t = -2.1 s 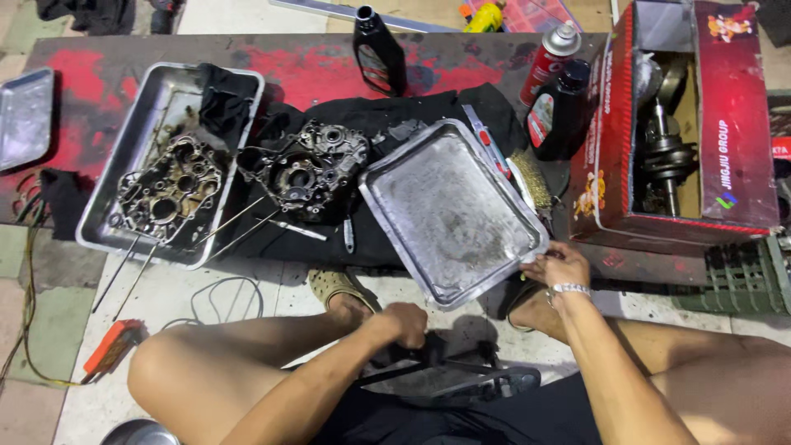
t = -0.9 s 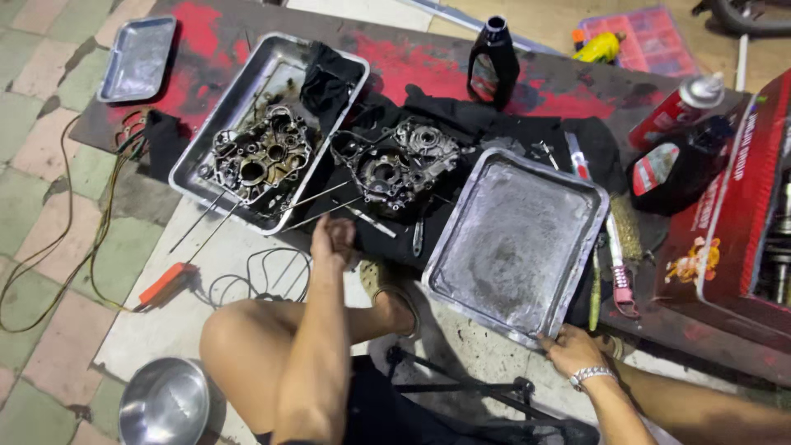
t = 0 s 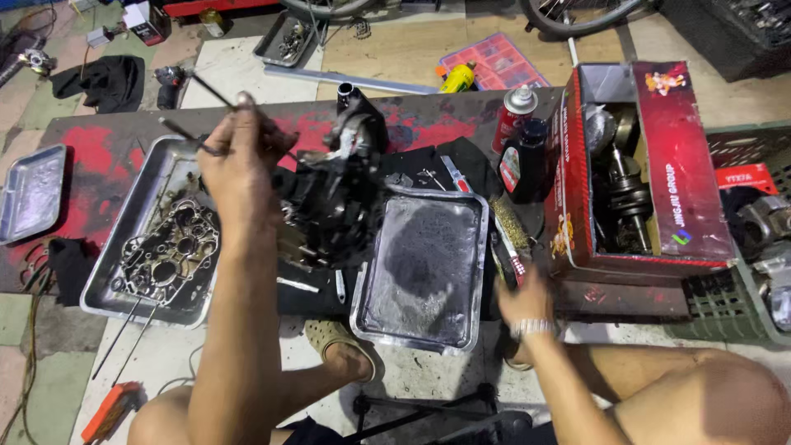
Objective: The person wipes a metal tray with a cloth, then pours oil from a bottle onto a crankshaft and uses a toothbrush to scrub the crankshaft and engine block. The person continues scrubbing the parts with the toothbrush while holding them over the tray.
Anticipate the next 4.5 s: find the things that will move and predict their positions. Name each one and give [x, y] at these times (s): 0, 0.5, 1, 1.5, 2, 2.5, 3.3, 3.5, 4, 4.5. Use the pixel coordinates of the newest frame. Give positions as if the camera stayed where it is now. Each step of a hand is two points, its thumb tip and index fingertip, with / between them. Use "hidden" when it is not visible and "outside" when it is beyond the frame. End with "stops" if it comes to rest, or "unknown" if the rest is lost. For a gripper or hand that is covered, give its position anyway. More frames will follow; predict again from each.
dark crankcase half with long studs: [331, 198] [392, 205] [383, 203] [384, 208] [385, 207] [385, 207] [404, 211] [403, 212] [407, 209] [407, 224]
black oil bottle with red label: [524, 161] [522, 147] [523, 219] [447, 312] [450, 319] [438, 314] [475, 283] [477, 292] [468, 297] [492, 307]
left hand: [243, 101]/[269, 132] [362, 143]/[373, 158] [342, 125]/[354, 144] [350, 122]/[360, 149] [342, 122]/[355, 146] [342, 121]/[354, 144] [399, 125]/[399, 152] [402, 125]/[399, 153] [421, 123]/[408, 151] [420, 126]/[397, 122]
right hand: [498, 281]/[530, 264] [503, 161]/[547, 141] [517, 232]/[545, 198] [441, 300]/[469, 286] [439, 305]/[471, 294] [430, 306]/[456, 275] [459, 258]/[482, 251] [459, 265]/[484, 254] [445, 270]/[474, 260] [468, 281]/[501, 268]

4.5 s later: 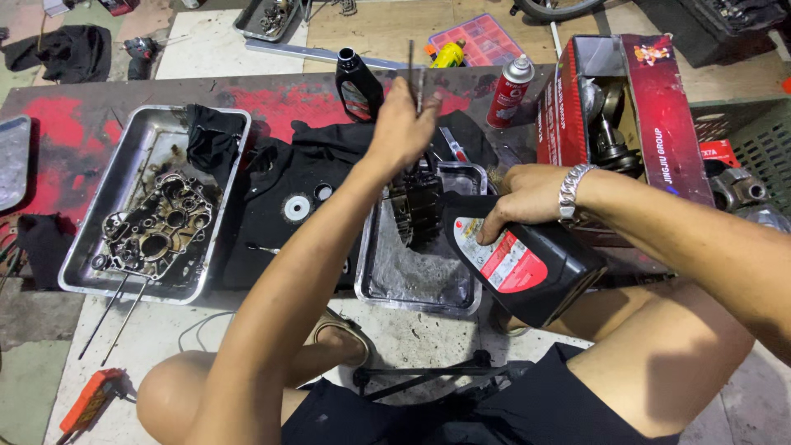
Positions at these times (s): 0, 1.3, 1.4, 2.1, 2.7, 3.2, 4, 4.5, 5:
black oil bottle with red label: [515, 257] [492, 296] [490, 294] [498, 288] [501, 268] [510, 258] [510, 254] [496, 270] [484, 277]
left hand: [438, 96]/[414, 92] [402, 78]/[402, 92] [408, 78]/[408, 96] [449, 100]/[443, 125] [434, 107]/[438, 136] [431, 115]/[435, 139] [396, 102]/[413, 124] [382, 99]/[399, 123] [379, 98]/[399, 122]
right hand: [487, 240]/[515, 231] [478, 286]/[493, 275] [476, 287]/[487, 277] [484, 277]/[495, 263] [486, 253]/[508, 244] [496, 241]/[518, 238] [498, 233]/[520, 236] [483, 252]/[509, 248] [470, 260]/[492, 255]

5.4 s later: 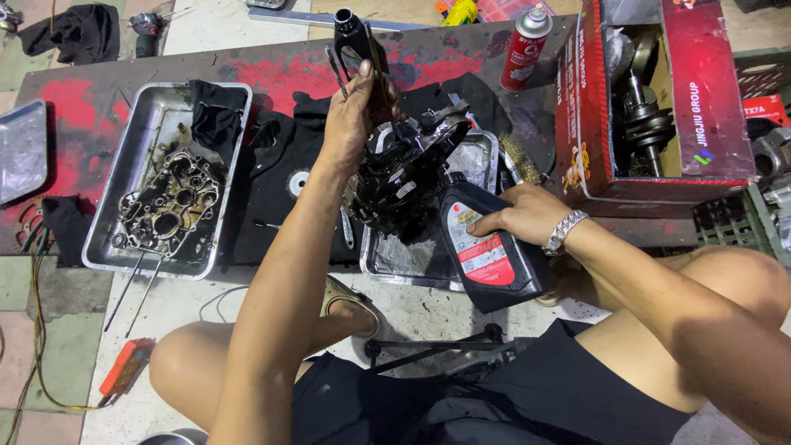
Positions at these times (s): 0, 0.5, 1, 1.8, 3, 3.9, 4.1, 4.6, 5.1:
dark crankcase half with long studs: [404, 177] [402, 174] [403, 174] [405, 173] [410, 172] [418, 171] [430, 168] [428, 163] [435, 173]
black oil bottle with red label: [489, 245] [489, 272] [476, 299] [466, 294] [446, 280] [443, 285] [454, 283] [474, 276] [467, 269]
left hand: [361, 66]/[389, 88] [360, 65]/[385, 88] [361, 63]/[387, 90] [367, 63]/[393, 90] [378, 64]/[402, 90] [394, 67]/[415, 94] [412, 72]/[428, 99] [434, 45]/[436, 79] [463, 51]/[461, 84]
right hand: [474, 232]/[502, 226] [470, 260]/[499, 241] [457, 286]/[476, 273] [443, 281]/[470, 250] [431, 267]/[449, 255] [431, 271]/[445, 263] [441, 262]/[459, 259] [463, 261]/[477, 260] [456, 255]/[479, 249]

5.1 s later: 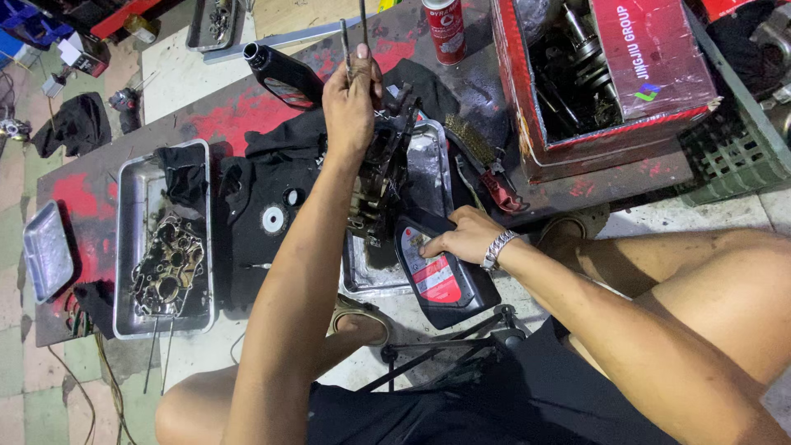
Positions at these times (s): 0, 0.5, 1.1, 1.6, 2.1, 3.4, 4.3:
dark crankcase half with long studs: [377, 179] [371, 179] [374, 176] [360, 175] [352, 176] [347, 179] [344, 180]
black oil bottle with red label: [441, 265] [437, 255] [446, 259] [449, 272] [446, 269] [450, 266] [439, 296]
left hand: [361, 49]/[376, 81] [337, 56]/[359, 87] [337, 56]/[361, 86] [296, 63]/[323, 88] [267, 74]/[303, 92] [250, 84]/[291, 97] [250, 85]/[291, 96]
right hand: [424, 254]/[453, 239] [422, 244]/[440, 234] [430, 248]/[459, 231] [431, 261]/[458, 239] [430, 259]/[454, 248] [434, 257]/[458, 244] [420, 289]/[445, 274]

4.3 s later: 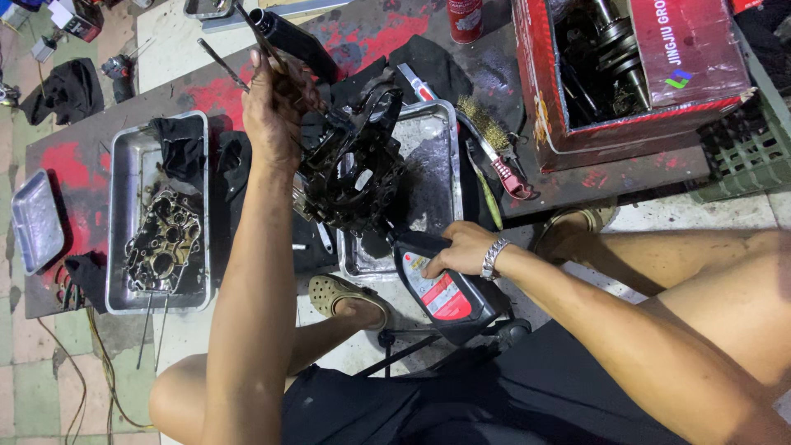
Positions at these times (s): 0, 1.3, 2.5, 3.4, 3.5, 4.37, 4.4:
dark crankcase half with long studs: [351, 164] [358, 164] [360, 163] [368, 158] [385, 164] [412, 167] [406, 165]
black oil bottle with red label: [446, 284] [433, 287] [414, 280] [454, 276] [461, 275] [466, 283] [466, 282]
left hand: [251, 58]/[294, 72] [270, 52]/[307, 74] [278, 53]/[317, 76] [330, 32]/[351, 59] [383, 22]/[387, 47] [459, 23]/[432, 27] [446, 16]/[424, 26]
right hand: [427, 277]/[452, 262] [414, 282]/[436, 256] [396, 275]/[412, 258] [432, 267]/[463, 231] [444, 267]/[471, 239] [449, 276]/[478, 262] [449, 276]/[479, 266]

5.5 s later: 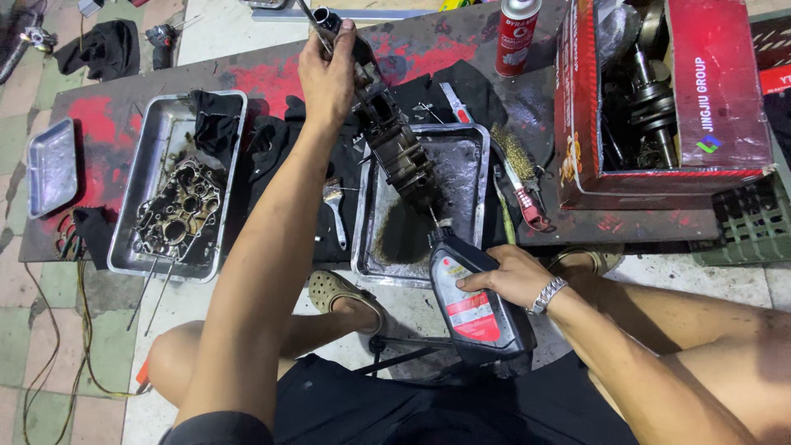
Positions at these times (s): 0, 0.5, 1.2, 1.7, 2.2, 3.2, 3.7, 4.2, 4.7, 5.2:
dark crankcase half with long studs: [395, 146] [395, 143] [395, 143] [396, 143] [396, 142] [388, 150] [354, 185] [358, 188] [366, 184] [375, 175]
black oil bottle with red label: [477, 298] [468, 296] [464, 294] [467, 293] [469, 287] [473, 295] [476, 304] [468, 314] [462, 317] [450, 316]
left hand: [348, 25]/[346, 44] [348, 24]/[347, 45] [351, 26]/[350, 47] [352, 26]/[350, 45] [353, 25]/[351, 42] [325, 34]/[327, 54] [219, 152]/[242, 159] [221, 152]/[245, 159] [231, 123]/[257, 132] [254, 101]/[278, 114]
right hand: [463, 287]/[475, 279] [454, 285]/[474, 274] [452, 286]/[467, 277] [453, 279]/[471, 276] [456, 273]/[471, 269] [459, 283]/[480, 283] [457, 291]/[481, 288] [453, 303]/[472, 291] [442, 306]/[468, 294] [427, 304]/[451, 271]

